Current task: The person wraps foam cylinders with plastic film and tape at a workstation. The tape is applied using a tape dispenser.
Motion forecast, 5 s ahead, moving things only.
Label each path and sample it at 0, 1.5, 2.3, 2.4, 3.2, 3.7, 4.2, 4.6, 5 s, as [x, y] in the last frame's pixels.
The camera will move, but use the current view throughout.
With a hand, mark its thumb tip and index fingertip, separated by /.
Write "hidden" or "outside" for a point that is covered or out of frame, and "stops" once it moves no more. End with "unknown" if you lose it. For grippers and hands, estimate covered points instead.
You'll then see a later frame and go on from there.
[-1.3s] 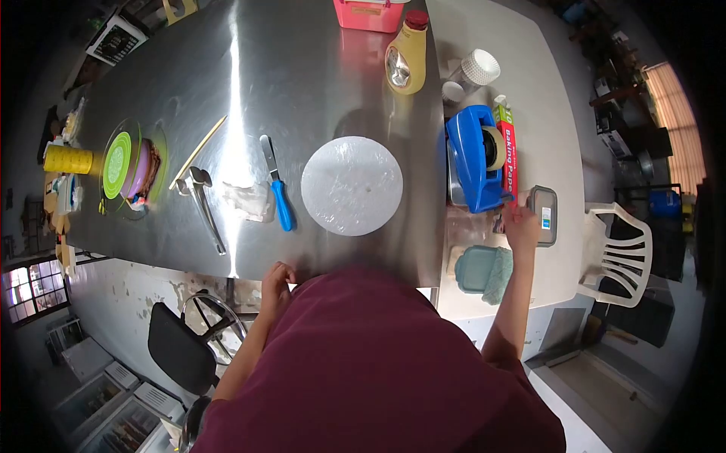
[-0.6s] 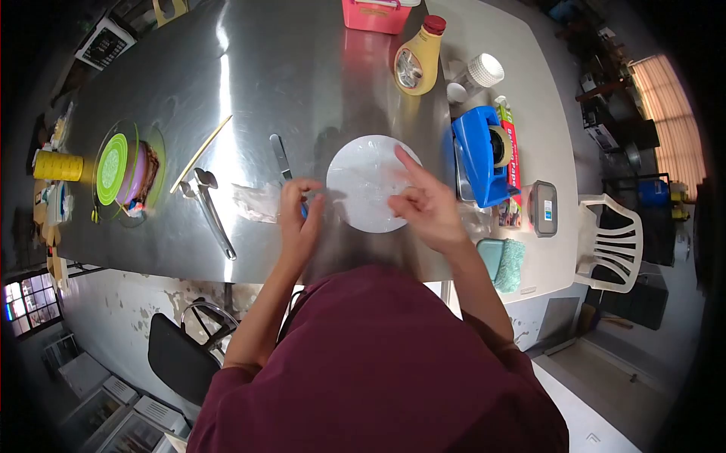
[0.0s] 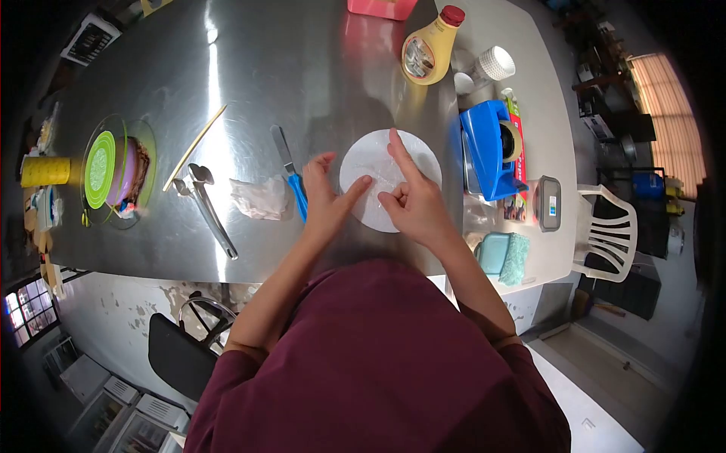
white foam cylinder wrapped in film: [389, 180] [388, 181] [399, 176] [402, 175] [400, 159] [385, 194] [396, 196] stops
clear tape strip: hidden hidden hidden hidden hidden hidden hidden [521, 175] [518, 193]
left hand: [366, 179]/[330, 155] [350, 171]/[334, 162] [363, 197]/[328, 164] [363, 199]/[330, 167] [330, 163]/[330, 143] [362, 203]/[340, 198] [393, 214]/[397, 172] stops
right hand: [384, 197]/[397, 131] [440, 172]/[431, 168] [446, 181]/[445, 159] [445, 187]/[447, 162] [458, 173]/[452, 150] [433, 171]/[417, 174] [522, 179]/[525, 169] [524, 183]/[529, 172] [516, 203]/[521, 205]

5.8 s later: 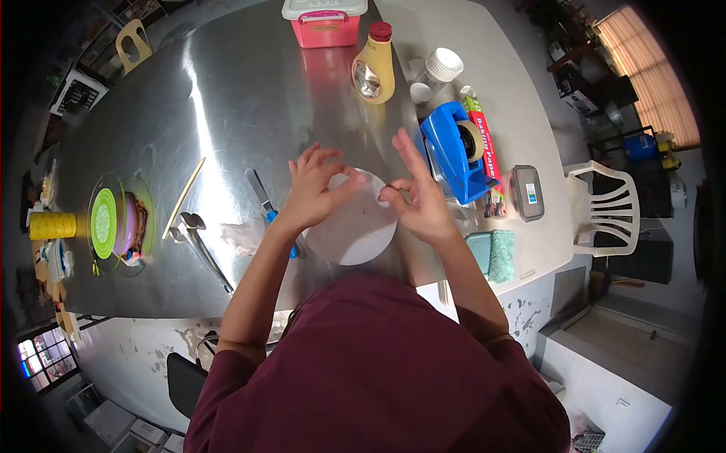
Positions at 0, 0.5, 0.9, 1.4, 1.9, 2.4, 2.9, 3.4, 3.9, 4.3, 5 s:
white foam cylinder wrapped in film: [352, 219] [352, 219] [352, 219] [352, 219] [352, 219] [348, 216] [338, 223] [350, 209] [344, 209] [345, 206] [345, 188]
left hand: [359, 186]/[351, 177] [366, 181]/[357, 177] [371, 181]/[361, 169] [359, 174]/[354, 167] [360, 174]/[356, 168] [296, 186]/[305, 188] [297, 222]/[277, 176] [346, 259]/[311, 187] [339, 241]/[311, 190] [360, 254]/[370, 221] [329, 239]/[350, 215]
right hand: [388, 193]/[403, 133] [386, 187]/[402, 138] [382, 188]/[395, 145] [382, 204]/[384, 169] [373, 197]/[379, 167] [399, 194]/[383, 201] [383, 209]/[394, 172] [375, 227]/[386, 187] [359, 231]/[362, 203] [388, 209]/[385, 200] [488, 169]/[491, 161]

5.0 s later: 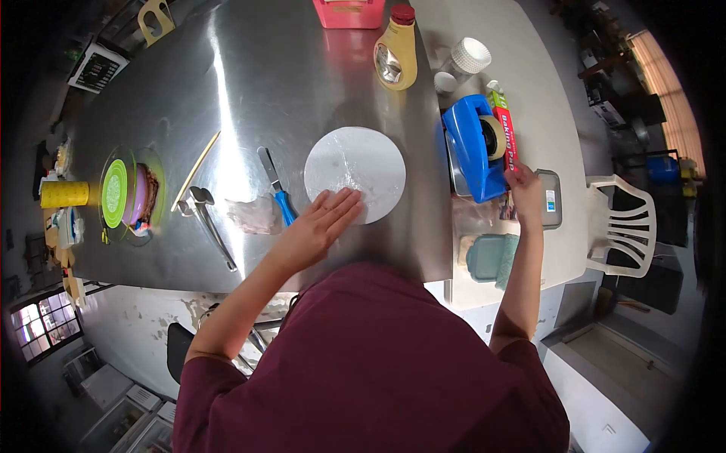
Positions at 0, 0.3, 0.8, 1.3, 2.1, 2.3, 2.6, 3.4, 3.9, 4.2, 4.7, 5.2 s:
clear tape strip: hidden [517, 167] [515, 191] [512, 192] [438, 238] [370, 248] [351, 237] [340, 197] [343, 195] [342, 196] [351, 193] [351, 193]
left hand: [333, 226]/[357, 203] [337, 228]/[359, 201] [336, 225]/[365, 200] [344, 225]/[362, 202] [369, 251]/[366, 215] [370, 257]/[361, 234] [343, 240]/[339, 238] [316, 186]/[309, 186] [324, 190]/[317, 188] [321, 185]/[300, 172] [317, 188]/[304, 176] [316, 185]/[301, 169]
right hand: [508, 170]/[512, 162] [522, 169]/[525, 161] [518, 202]/[521, 202] [509, 195]/[514, 195] [446, 237]/[443, 232] [385, 256]/[384, 248] [377, 257]/[361, 237] [361, 209]/[371, 201] [361, 200]/[383, 194] [367, 201]/[392, 187] [321, 237]/[319, 202] [381, 226]/[386, 195]

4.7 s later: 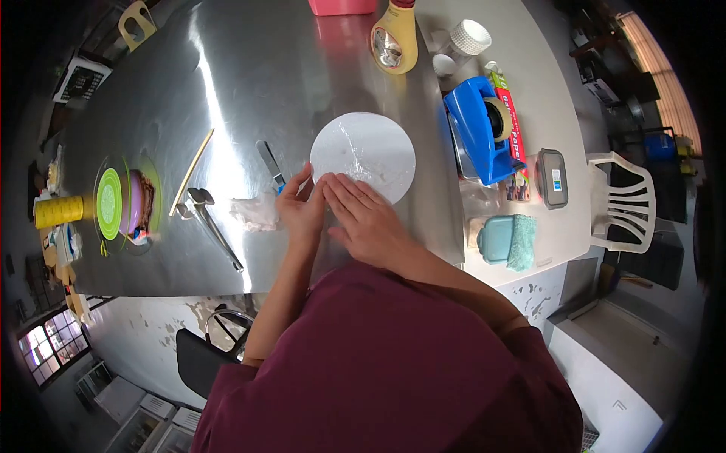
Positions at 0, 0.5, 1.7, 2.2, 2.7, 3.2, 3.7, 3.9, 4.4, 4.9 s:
clear tape strip: hidden hidden [531, 171] [518, 183] [389, 219] [372, 176] [371, 159] [365, 165] [361, 172] [363, 176]
left hand: [324, 179]/[309, 167] [323, 175]/[305, 160] [381, 200]/[370, 159] [383, 200]/[329, 146] [395, 238]/[370, 185] [351, 170]/[347, 172] [342, 147]/[336, 151] [336, 163]/[330, 165] [336, 170]/[332, 168] [335, 166]/[315, 150]
right hand: [334, 229]/[329, 193] [396, 214]/[399, 182] [539, 184]/[544, 185] [516, 186]/[521, 190] [399, 226]/[404, 223] [388, 222]/[389, 185] [399, 174]/[409, 116] [394, 174]/[398, 112] [391, 178]/[389, 109] [392, 184]/[403, 119]

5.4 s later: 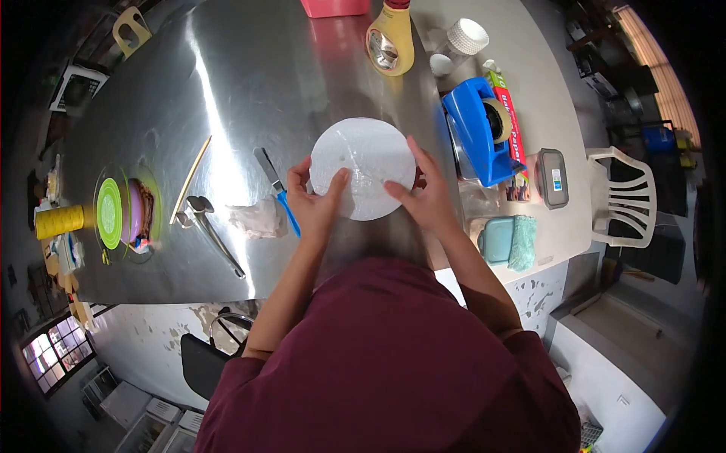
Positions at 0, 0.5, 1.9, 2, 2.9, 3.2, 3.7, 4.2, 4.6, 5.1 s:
white foam cylinder wrapped in film: [363, 169] [359, 169] [267, 253] [254, 284] [161, 381] [142, 374] [117, 344] [97, 316] [86, 307] [82, 300]
left hand: [344, 171]/[312, 160] [309, 172]/[309, 160] [262, 295]/[185, 248] [256, 320]/[179, 284] [161, 386]/[148, 383] [150, 394]/[144, 375] [148, 351]/[117, 361] [120, 329]/[97, 331] [96, 324]/[85, 302] [79, 305]/[88, 290]
right hand: [387, 183]/[410, 136] [392, 167]/[405, 137] [319, 291]/[320, 152] [303, 312]/[297, 178] [162, 377]/[141, 362] [152, 371]/[148, 371] [131, 355]/[105, 328] [111, 333]/[91, 313] [84, 311]/[76, 287] [78, 312]/[71, 283]

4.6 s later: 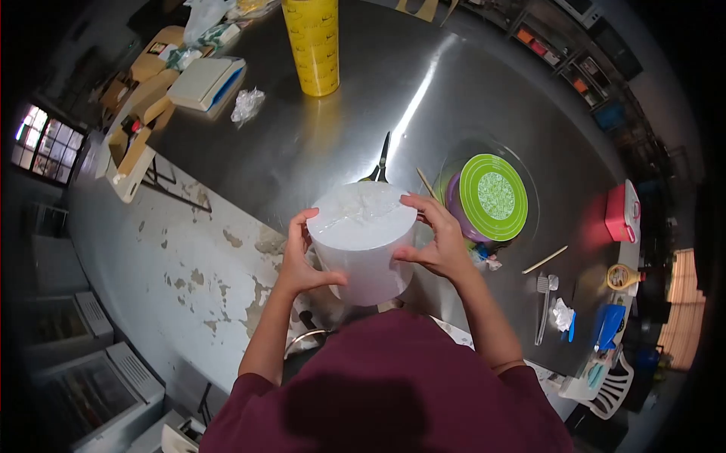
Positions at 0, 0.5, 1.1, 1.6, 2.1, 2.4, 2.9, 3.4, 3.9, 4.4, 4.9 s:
white foam cylinder wrapped in film: [363, 240] [333, 210] [385, 222] [411, 249] [410, 245] [410, 246] [412, 245] [405, 247] [406, 247] [416, 247] [416, 247]
left hand: [347, 283]/[315, 211] [278, 193]/[298, 188] [326, 209]/[348, 220] [384, 220]/[388, 230] [432, 260]/[427, 223] [433, 260]/[426, 222] [437, 260]/[441, 229] [410, 251]/[414, 215] [386, 228]/[376, 198] [395, 255]/[406, 242] [399, 261]/[406, 243]
right hand: [391, 256]/[404, 199] [363, 239]/[369, 167] [427, 202]/[413, 193] [443, 243]/[448, 228] [470, 263]/[464, 254] [505, 259]/[500, 264] [502, 246]/[500, 260] [472, 265]/[485, 235] [402, 269]/[416, 219] [449, 272]/[451, 257] [432, 275]/[433, 258]

